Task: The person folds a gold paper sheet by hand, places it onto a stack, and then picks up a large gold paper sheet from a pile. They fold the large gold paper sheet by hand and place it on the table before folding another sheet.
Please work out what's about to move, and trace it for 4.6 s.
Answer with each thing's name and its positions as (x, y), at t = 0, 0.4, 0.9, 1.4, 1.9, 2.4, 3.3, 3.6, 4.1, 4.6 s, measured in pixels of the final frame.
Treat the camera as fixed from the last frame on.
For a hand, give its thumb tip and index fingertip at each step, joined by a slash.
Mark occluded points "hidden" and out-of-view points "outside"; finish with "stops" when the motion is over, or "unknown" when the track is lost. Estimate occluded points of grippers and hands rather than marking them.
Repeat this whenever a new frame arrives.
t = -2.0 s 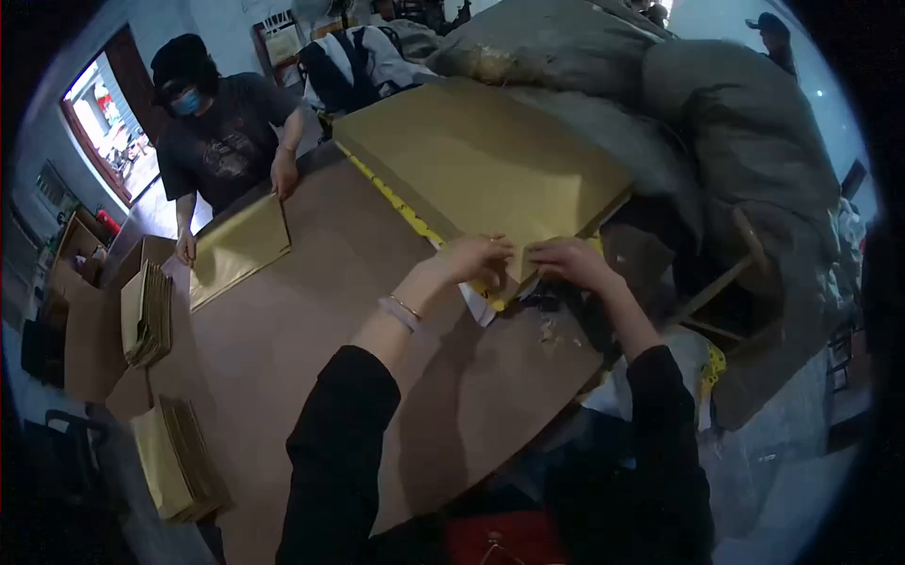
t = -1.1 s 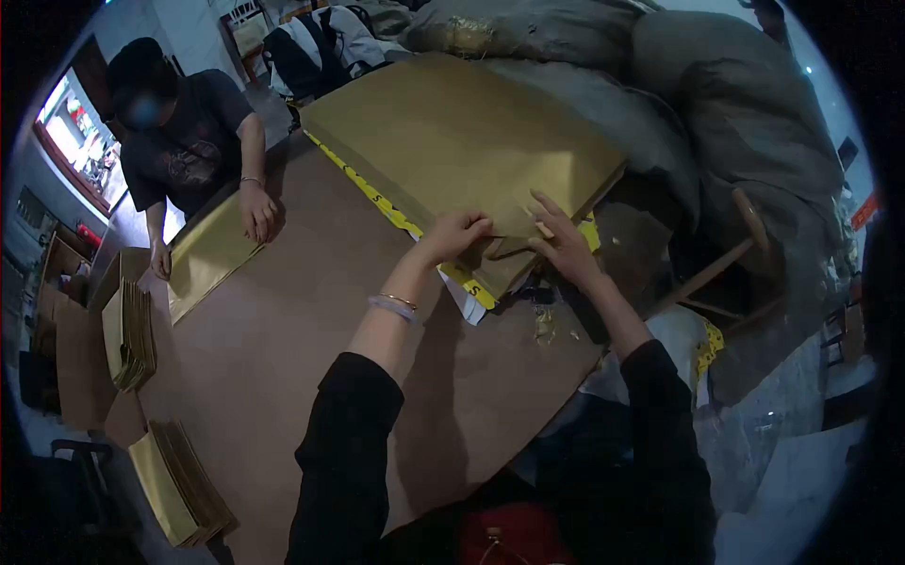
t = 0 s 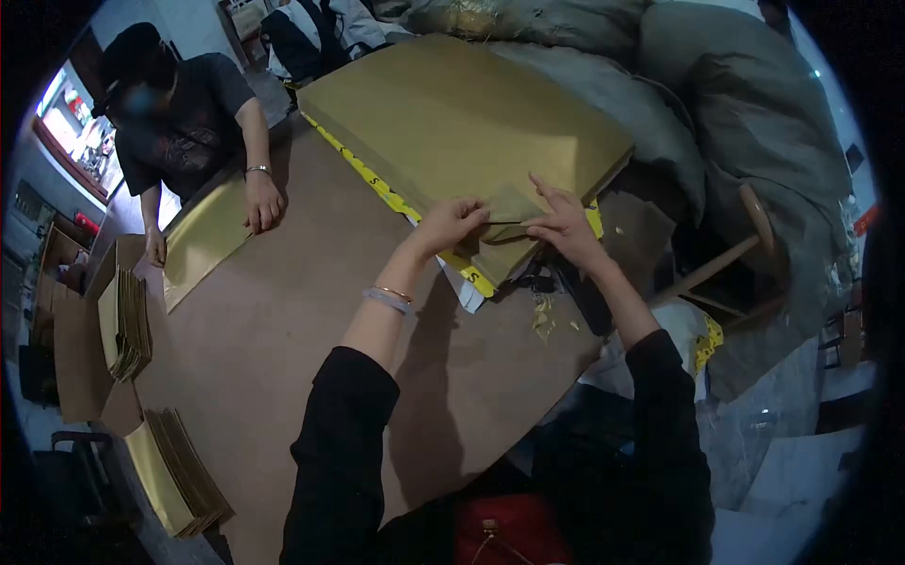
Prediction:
large gold paper sheet: (464, 124) (462, 121) (463, 121) (452, 109) (463, 199) (328, 459) outside outside hidden (279, 441)
left hand: (487, 213)/(486, 217) (487, 217)/(491, 218) (494, 223)/(494, 223) (464, 175)/(464, 177) (407, 359)/(407, 344) outside unknown
right hand: (532, 233)/(531, 215) (529, 230)/(532, 226) (527, 211)/(527, 211) (524, 238)/(521, 221) (560, 218)/(567, 197) (509, 340)/(498, 325) (525, 421)/(521, 392) (727, 479)/(767, 406) unknown

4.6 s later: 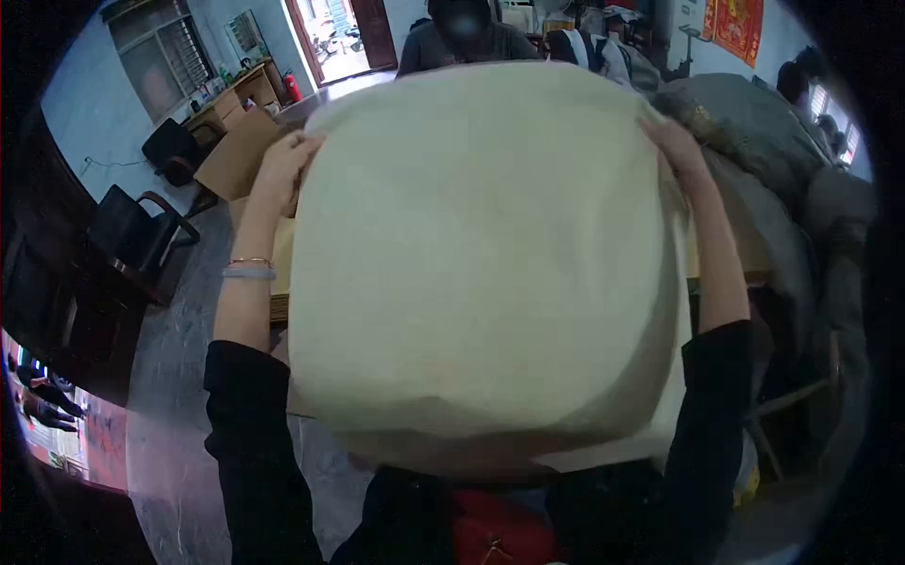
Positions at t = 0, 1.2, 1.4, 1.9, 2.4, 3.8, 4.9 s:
large gold paper sheet: (481, 261) (492, 349) (493, 352) (491, 347) (488, 360) (484, 325) (482, 322)
left hand: (314, 136)/(319, 143) (431, 368)/(435, 341) (408, 390)/(419, 368) (370, 436)/(393, 426) (363, 398)/(377, 391) (354, 373)/(357, 384) (353, 370)/(349, 377)
right hand: (640, 120)/(642, 117) (636, 416)/(652, 382) (635, 443)/(647, 413) (627, 459)/(624, 444) (669, 366)/(662, 357) (621, 340)/(626, 349) (609, 340)/(619, 354)

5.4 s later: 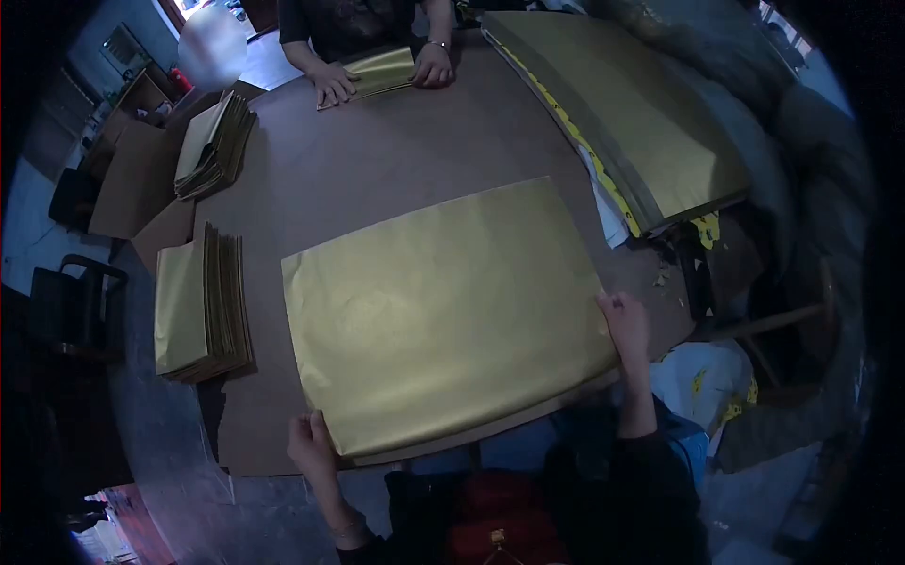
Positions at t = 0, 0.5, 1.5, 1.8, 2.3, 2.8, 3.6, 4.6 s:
large gold paper sheet: (445, 314) (439, 318) (432, 320) (438, 322) (442, 324) (451, 334) (462, 333) (417, 339)
left hand: (315, 413)/(313, 422) (316, 412)/(312, 421) (320, 412)/(313, 416) (340, 406)/(341, 386) (394, 416)/(355, 382) (382, 419)/(359, 382) (411, 426)/(353, 384) (426, 476)/(399, 439)
right hand: (599, 297)/(609, 308) (599, 294)/(610, 306) (601, 294)/(614, 303) (599, 295)/(612, 303) (610, 297)/(623, 306) (362, 429)/(353, 388) (624, 334)/(636, 303) (586, 332)/(587, 304)

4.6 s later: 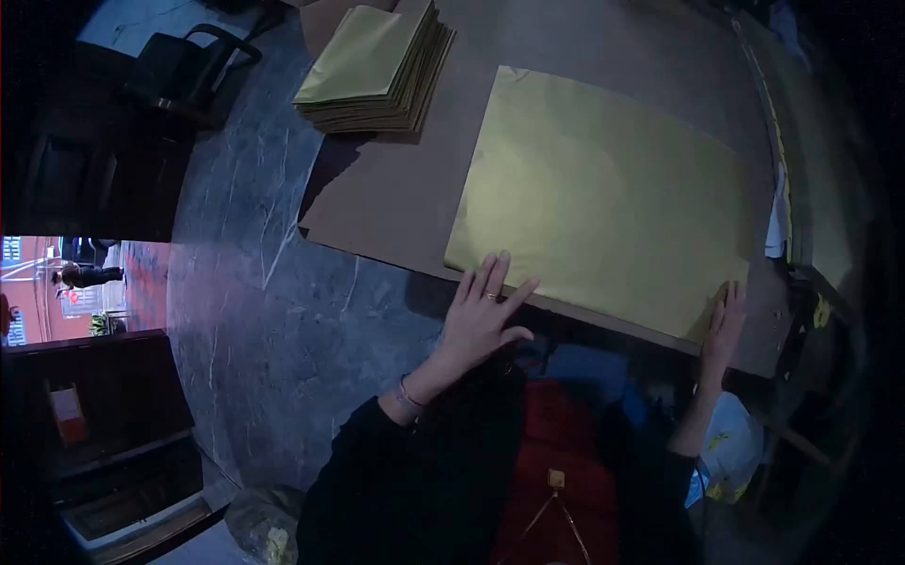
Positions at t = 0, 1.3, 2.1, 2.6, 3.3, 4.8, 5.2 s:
large gold paper sheet: (601, 205) (632, 219) (636, 216) (631, 213) (620, 206) (647, 206) (640, 213)
left hand: (531, 338)/(538, 282) (491, 328)/(501, 283) (607, 353)/(620, 323) (602, 349)/(622, 320) (605, 351)/(623, 318) (610, 351)/(619, 297) (613, 355)/(633, 308)
right hand: (721, 303)/(731, 282) (653, 362)/(675, 335) (734, 344)/(732, 357) (732, 343)/(728, 344) (727, 340)/(723, 324) (753, 366)/(752, 342) (731, 356)/(729, 334)

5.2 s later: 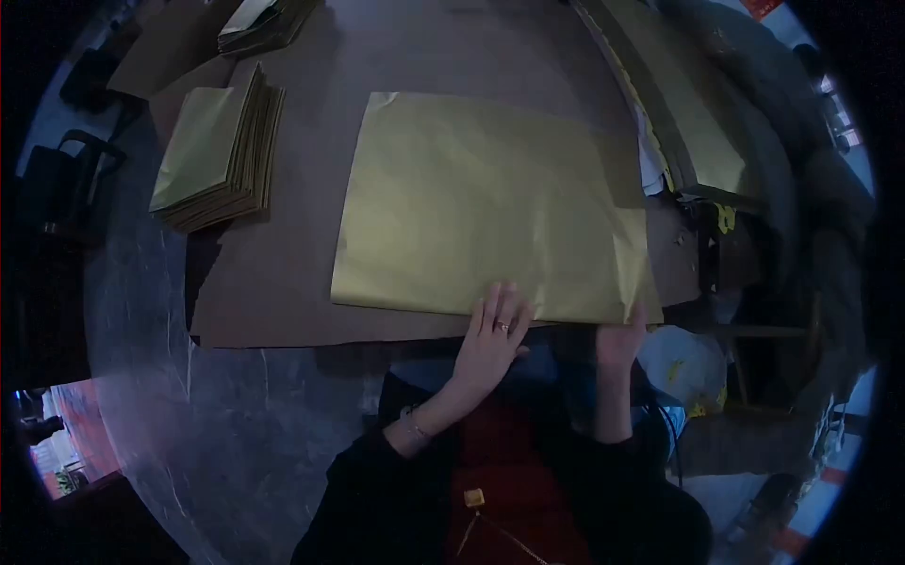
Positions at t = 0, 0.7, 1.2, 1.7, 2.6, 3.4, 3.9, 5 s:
large gold paper sheet: (502, 209) (494, 203) (515, 204) (523, 199) (420, 194) (410, 199) (405, 197) (407, 189)
left hand: (525, 351)/(526, 301) (542, 317)/(540, 275) (549, 309)/(542, 265) (547, 223)/(537, 185) (517, 339)/(510, 310) (373, 329)/(355, 300) (374, 329)/(354, 300) (367, 328)/(346, 297)
right hand: (645, 301)/(636, 282) (658, 287)/(645, 266) (646, 270)/(639, 239) (653, 283)/(648, 250) (361, 292)/(338, 265) (364, 293)/(340, 267) (359, 299)/(335, 272) (356, 310)/(338, 266)

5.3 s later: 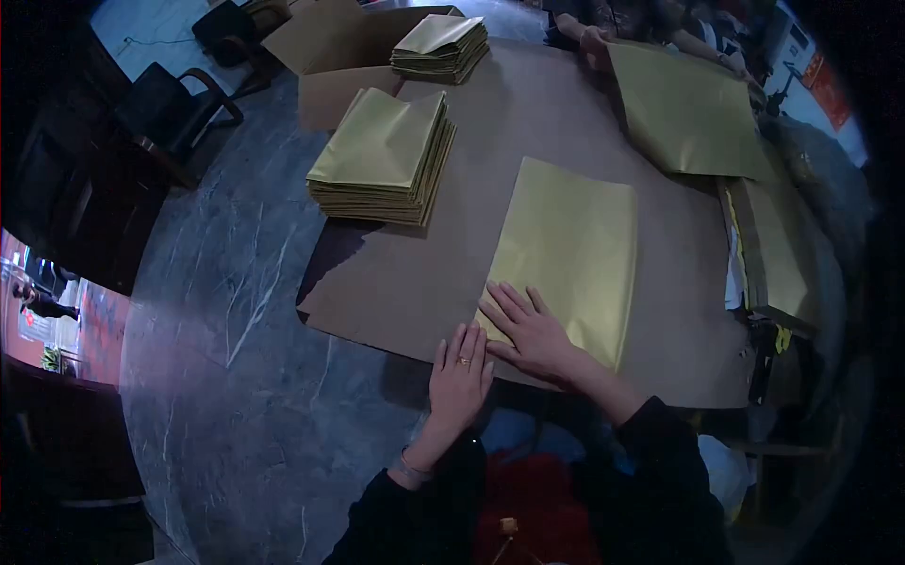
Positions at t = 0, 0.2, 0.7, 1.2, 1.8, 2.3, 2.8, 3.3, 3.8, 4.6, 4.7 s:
large gold paper sheet: (563, 257) (563, 257) (567, 259) (571, 260) (567, 259) (568, 264) (581, 271) (578, 272) (575, 270) (569, 266) (567, 265)
left hand: (490, 364)/(481, 331) (490, 364)/(481, 331) (503, 353)/(485, 326) (553, 342)/(540, 305) (568, 362)/(538, 306) (568, 359)/(539, 306) (569, 346)/(543, 315) (572, 354)/(543, 311) (571, 358)/(540, 313) (586, 362)/(542, 302) (589, 363)/(541, 302)
right hand: (489, 345)/(485, 300) (514, 344)/(508, 305) (552, 330)/(543, 297) (560, 323)/(551, 291) (604, 225)/(596, 201) (614, 240)/(614, 214) (620, 380)/(626, 353) (612, 382)/(612, 368) (614, 388)/(612, 370) (646, 251)/(638, 229) (643, 234)/(636, 213)

